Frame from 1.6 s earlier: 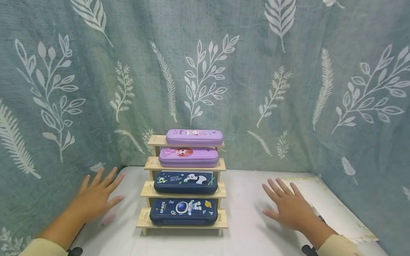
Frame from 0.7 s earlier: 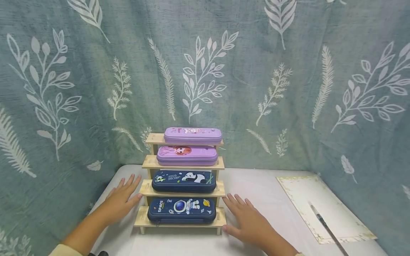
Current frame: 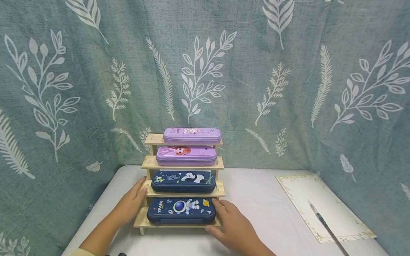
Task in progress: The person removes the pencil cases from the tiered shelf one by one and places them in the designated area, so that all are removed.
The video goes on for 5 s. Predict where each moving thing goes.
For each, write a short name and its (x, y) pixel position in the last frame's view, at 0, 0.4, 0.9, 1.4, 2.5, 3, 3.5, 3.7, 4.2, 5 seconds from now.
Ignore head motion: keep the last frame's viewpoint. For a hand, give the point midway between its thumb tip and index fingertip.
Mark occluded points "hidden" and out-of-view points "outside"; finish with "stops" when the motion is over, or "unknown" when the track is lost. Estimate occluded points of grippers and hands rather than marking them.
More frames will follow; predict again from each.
navy astronaut pencil case: (181, 210) (181, 210) (181, 210) (182, 211) (194, 219) (205, 221) (217, 221) (224, 220) (236, 219) (254, 214)
right hand: (213, 210) (206, 210) (205, 208) (206, 209) (217, 214) (228, 216) (241, 217) (246, 216) (258, 215) (275, 212)

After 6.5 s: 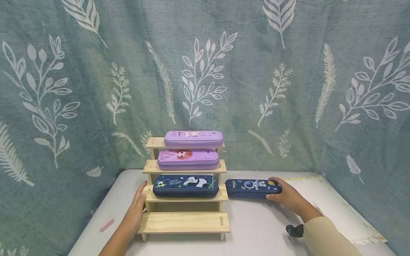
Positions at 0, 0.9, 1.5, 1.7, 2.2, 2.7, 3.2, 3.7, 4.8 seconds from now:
right hand: (269, 184) (270, 184) (271, 183) (269, 181) (257, 183) (241, 184) (229, 183) (223, 181) (209, 182)

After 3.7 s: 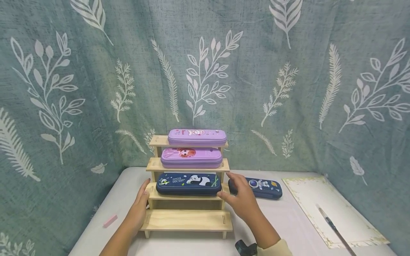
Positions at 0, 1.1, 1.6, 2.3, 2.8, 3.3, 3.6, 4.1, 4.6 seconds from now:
navy panda pencil case: (189, 183) (189, 183) (188, 184) (188, 187) (190, 191) (194, 194) (197, 197) (206, 197) (218, 196)
right hand: (226, 180) (212, 180) (210, 182) (211, 184) (214, 189) (218, 191) (222, 192) (229, 193) (240, 192)

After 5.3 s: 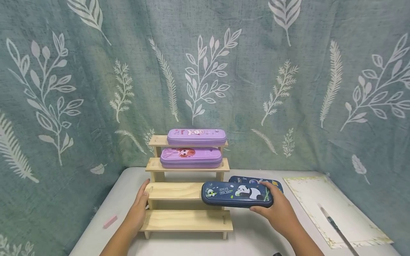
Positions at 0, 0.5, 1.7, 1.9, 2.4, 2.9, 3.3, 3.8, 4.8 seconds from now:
navy panda pencil case: (237, 194) (254, 191) (261, 198) (262, 199) (264, 200) (266, 200) (266, 199) (264, 201) (245, 200)
right hand: (258, 191) (270, 190) (279, 197) (279, 197) (280, 197) (283, 198) (286, 198) (284, 198) (271, 188)

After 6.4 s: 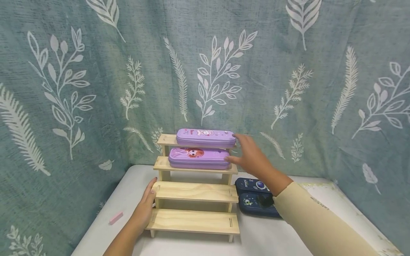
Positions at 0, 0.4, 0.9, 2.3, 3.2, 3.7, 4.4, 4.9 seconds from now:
purple cartoon girl pencil case: (200, 158) (200, 158) (199, 158) (199, 162) (201, 168) (203, 172) (211, 182) (223, 189)
right hand: (233, 146) (224, 146) (214, 157) (214, 163) (219, 165) (222, 172) (230, 181) (241, 189)

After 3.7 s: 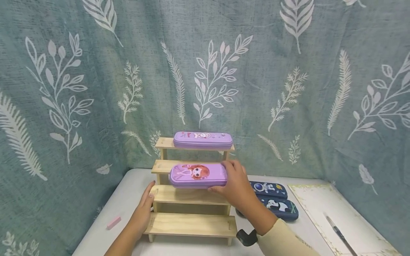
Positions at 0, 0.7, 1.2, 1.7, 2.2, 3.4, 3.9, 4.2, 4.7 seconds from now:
purple cartoon girl pencil case: (201, 175) (209, 184) (221, 191) (239, 197) (252, 202) (269, 216) (269, 222) (269, 225) (269, 227)
right hand: (220, 174) (228, 183) (239, 191) (256, 197) (267, 203) (285, 216) (284, 220) (284, 223) (284, 225)

